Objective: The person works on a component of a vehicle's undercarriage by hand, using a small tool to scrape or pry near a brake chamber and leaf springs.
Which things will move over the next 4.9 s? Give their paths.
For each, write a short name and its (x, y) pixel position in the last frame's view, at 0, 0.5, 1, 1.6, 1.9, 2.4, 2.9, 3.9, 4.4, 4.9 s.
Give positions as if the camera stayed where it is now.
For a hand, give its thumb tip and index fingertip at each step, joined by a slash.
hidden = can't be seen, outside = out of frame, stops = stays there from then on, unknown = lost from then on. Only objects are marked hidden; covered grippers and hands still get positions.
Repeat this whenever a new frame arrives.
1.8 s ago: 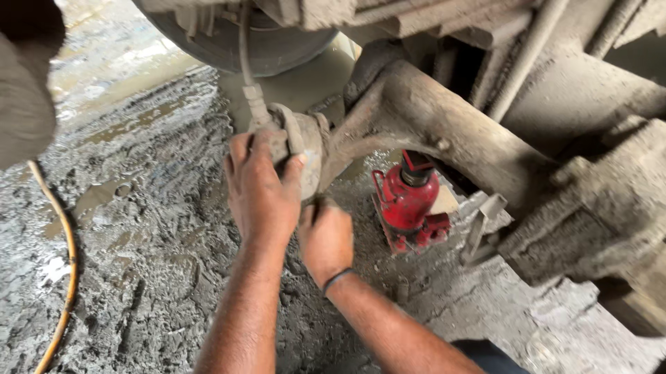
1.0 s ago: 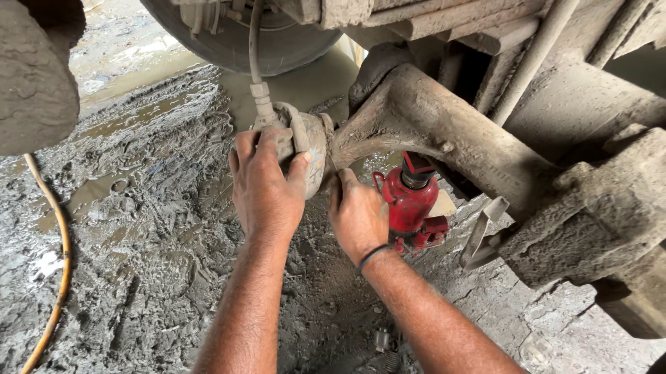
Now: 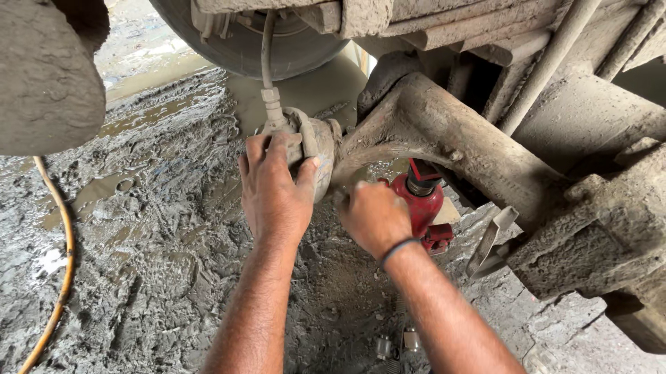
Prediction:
small flat metal scraper tool: (339, 193) (339, 164) (346, 151) (340, 157) (339, 167) (329, 162) (328, 174) hidden hidden hidden
left hand: (317, 168)/(292, 141) (316, 167)/(295, 140) (314, 166)/(292, 138) (314, 165)/(289, 134) (310, 166)/(291, 137) (308, 158)/(294, 136) (306, 162)/(297, 133) (326, 176)/(306, 137) (343, 186)/(322, 140) (332, 186)/(311, 142)
right hand: (344, 193)/(346, 190) (338, 172)/(347, 179) (344, 166)/(350, 169) (335, 167)/(341, 168) (343, 179)/(345, 187) (330, 182)/(324, 195) (339, 171)/(332, 159) (341, 172)/(336, 155) (368, 178)/(365, 163) (370, 186)/(366, 177)

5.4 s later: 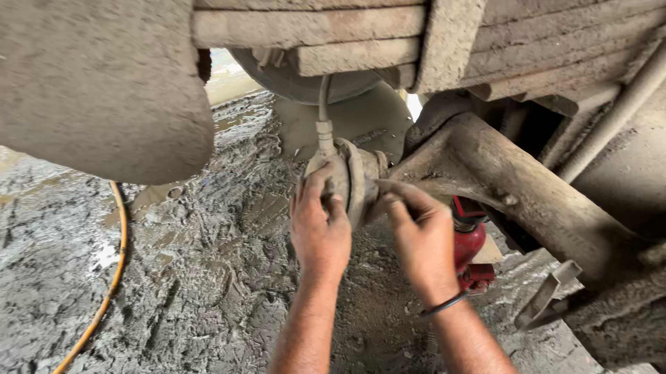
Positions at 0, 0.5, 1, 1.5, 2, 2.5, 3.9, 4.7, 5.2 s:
small flat metal scraper tool: hidden hidden (368, 203) hidden hidden hidden (374, 175) (366, 195) (361, 209)
left hand: (339, 194)/(334, 168) (351, 202)/(333, 167) (357, 211)/(344, 168) (357, 214)/(341, 164) (352, 213)/(345, 164) (350, 214)/(344, 163) (350, 211)/(344, 164) (351, 212)/(338, 160) (357, 213)/(335, 157)
right hand: (393, 201)/(386, 184) (377, 201)/(372, 176) (378, 200)/(376, 176) (374, 203)/(369, 180) (379, 198)/(372, 183) (377, 200)/(368, 186) (381, 191)/(366, 175) (378, 201)/(374, 180) (372, 228)/(370, 200)

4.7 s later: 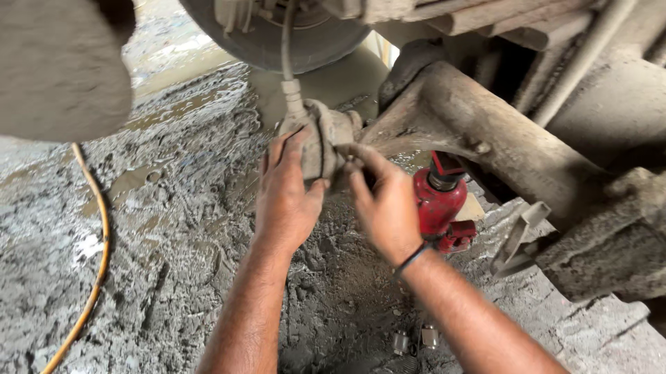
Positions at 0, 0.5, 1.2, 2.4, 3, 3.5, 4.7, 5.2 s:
small flat metal scraper tool: (339, 167) (334, 181) hidden hidden (340, 178) (340, 178) hidden hidden
left hand: (327, 186)/(307, 132) (332, 187)/(303, 130) (331, 188)/(303, 131) (329, 190)/(310, 131) (312, 180)/(315, 130) (305, 170)/(318, 134) (312, 163)/(317, 132) (327, 172)/(315, 127)
right hand: (351, 172)/(345, 150) (346, 199)/(342, 171) (356, 146)/(355, 121) (339, 152)/(335, 133) (346, 192)/(353, 186) (346, 185)/(349, 175) (357, 168)/(356, 166) (363, 177)/(360, 164)

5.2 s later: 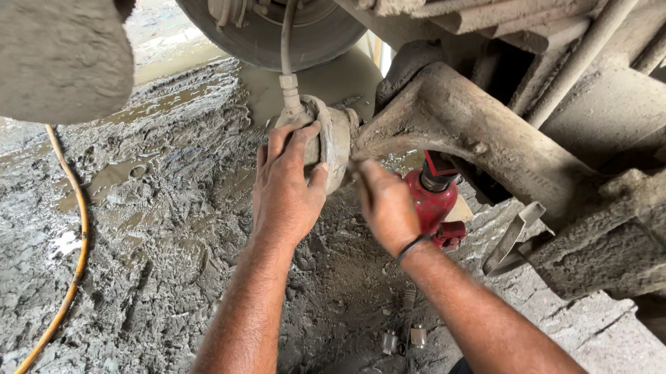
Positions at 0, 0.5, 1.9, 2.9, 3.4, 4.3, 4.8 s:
left hand: (322, 171)/(311, 125) (326, 175)/(310, 125) (326, 176)/(313, 129) (331, 181)/(317, 134) (335, 187)/(319, 137) stops
right hand: (357, 177)/(355, 164) (361, 190)/(353, 170) (359, 189)/(356, 178) (369, 184)/(357, 140) (369, 182)/(359, 133) (361, 139)/(348, 122) (356, 149)/(347, 126)

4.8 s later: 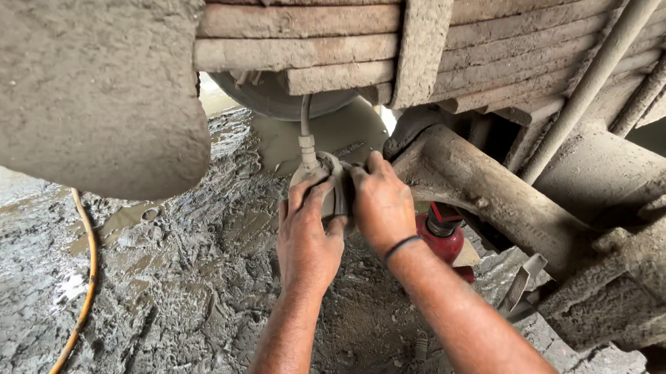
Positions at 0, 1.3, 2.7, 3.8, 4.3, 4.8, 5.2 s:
small flat metal scraper tool: hidden hidden (338, 227) (345, 220) (343, 197) hidden hidden
left hand: (341, 227)/(327, 182) (349, 226)/(313, 177) (319, 196)/(301, 171) (309, 183)/(309, 173) (308, 186)/(308, 174) (316, 188)/(306, 173) (315, 189)/(307, 174)
right hand: (364, 192)/(356, 171) (354, 195)/(357, 197) (343, 234)/(344, 228) (345, 228)/(352, 225) (354, 212)/(358, 215) (351, 176)/(364, 179) (337, 187)/(364, 180)

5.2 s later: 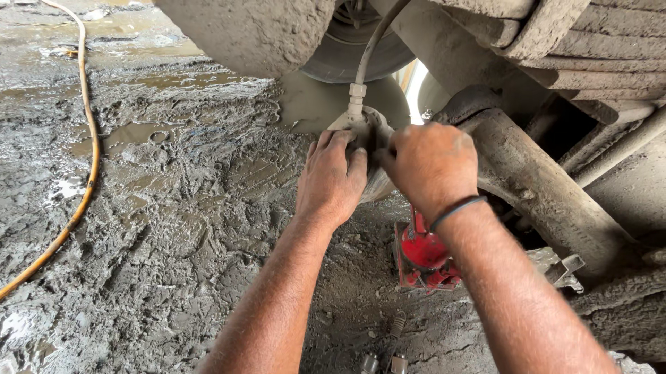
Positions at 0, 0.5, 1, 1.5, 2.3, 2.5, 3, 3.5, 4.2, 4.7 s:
small flat metal scraper tool: hidden hidden hidden hidden hidden (389, 165) (377, 174) hidden hidden hidden
left hand: (360, 150)/(351, 136) (355, 151)/(349, 132) (355, 148)/(350, 134) (355, 151)/(351, 132) (352, 150)/(353, 137) (349, 152)/(354, 136) (353, 156)/(354, 136) (352, 152)/(356, 137) (357, 163)/(350, 164) (359, 165)/(354, 159)
right hand: (381, 155)/(407, 155) (380, 152)/(403, 161) (383, 173)/(404, 177) (382, 146)/(402, 157) (381, 177)/(395, 192) (395, 173)/(393, 153) (382, 181)/(375, 166) (375, 184)/(364, 180) (360, 174)/(366, 168) (370, 177)/(371, 175)

